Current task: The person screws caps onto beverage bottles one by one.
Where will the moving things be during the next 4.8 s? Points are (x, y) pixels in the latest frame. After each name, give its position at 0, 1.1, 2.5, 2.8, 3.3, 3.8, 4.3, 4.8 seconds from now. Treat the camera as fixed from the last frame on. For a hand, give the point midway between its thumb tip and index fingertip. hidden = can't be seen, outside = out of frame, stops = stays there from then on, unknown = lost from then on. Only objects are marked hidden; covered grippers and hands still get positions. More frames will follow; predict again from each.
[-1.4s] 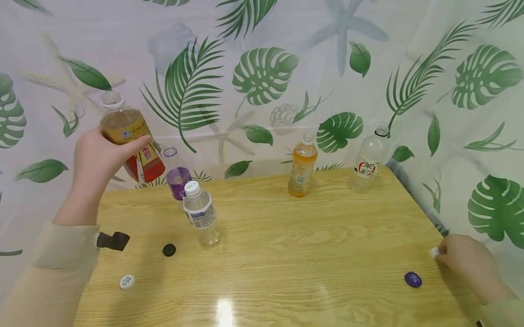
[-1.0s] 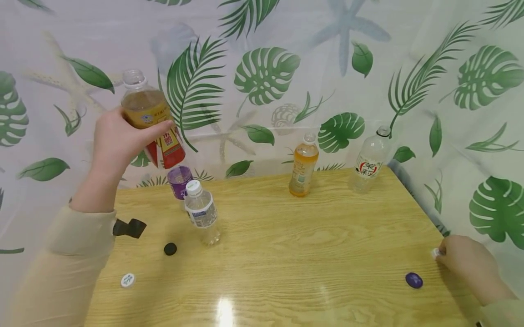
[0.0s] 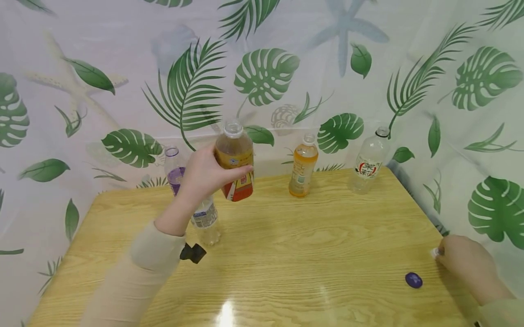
iced tea bottle with yellow and red label: (236, 163) (259, 223) stops
white bottle cap with printed top: (436, 253) (436, 252) hidden (409, 232) (375, 210) (339, 194) (299, 181) (269, 187)
left hand: (254, 160) (274, 212) (273, 217) stops

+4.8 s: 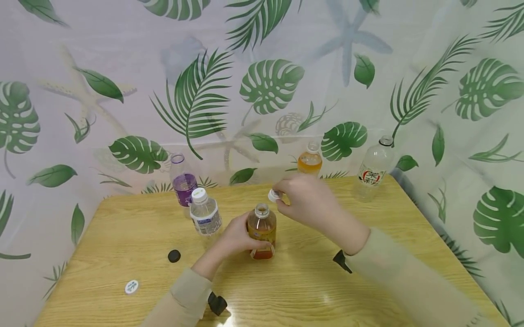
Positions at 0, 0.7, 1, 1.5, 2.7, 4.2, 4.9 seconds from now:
white bottle cap with printed top: (273, 195) (262, 209) stops
right hand: (285, 194) (273, 206) (271, 207) (272, 208) (269, 206) (268, 202) (265, 202)

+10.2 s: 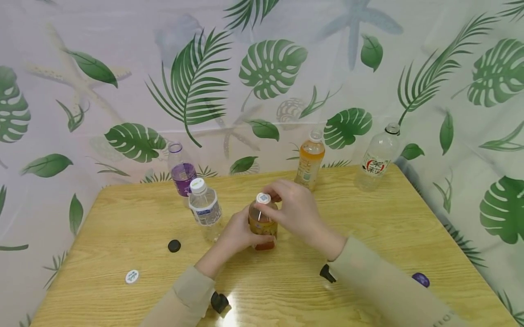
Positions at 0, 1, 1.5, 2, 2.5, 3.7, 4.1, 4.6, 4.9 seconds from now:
iced tea bottle with yellow and red label: (263, 223) (264, 223) (263, 223) (261, 223) (256, 217) (242, 215) stops
white bottle cap with printed top: (263, 199) (263, 199) (263, 199) (260, 199) (256, 192) (238, 190) stops
left hand: (278, 216) (278, 216) (277, 215) (266, 219) (261, 216) (245, 218) stops
right hand: (267, 198) (270, 203) (272, 209) (271, 209) (266, 203) (251, 199) stops

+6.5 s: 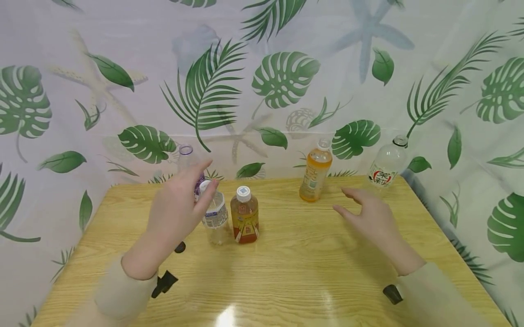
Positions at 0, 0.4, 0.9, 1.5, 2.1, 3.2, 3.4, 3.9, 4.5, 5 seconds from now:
left hand: (227, 171) (202, 150) (189, 146) (195, 152) (201, 158) (208, 164) (208, 165) (207, 165) (212, 167) (213, 167)
right hand: (340, 195) (371, 200) (398, 216) (420, 240) (418, 265) (416, 288) stops

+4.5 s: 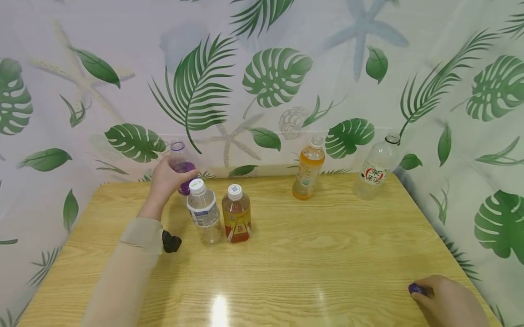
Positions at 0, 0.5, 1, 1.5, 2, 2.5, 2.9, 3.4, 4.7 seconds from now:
clear bottle with purple label: (184, 173) (184, 173) (181, 165) (181, 150) (197, 137) (217, 125) (244, 136) (257, 166) (267, 223)
left hand: (204, 166) (204, 166) (200, 158) (201, 144) (217, 132) (237, 122) (264, 133) (277, 161) (286, 215)

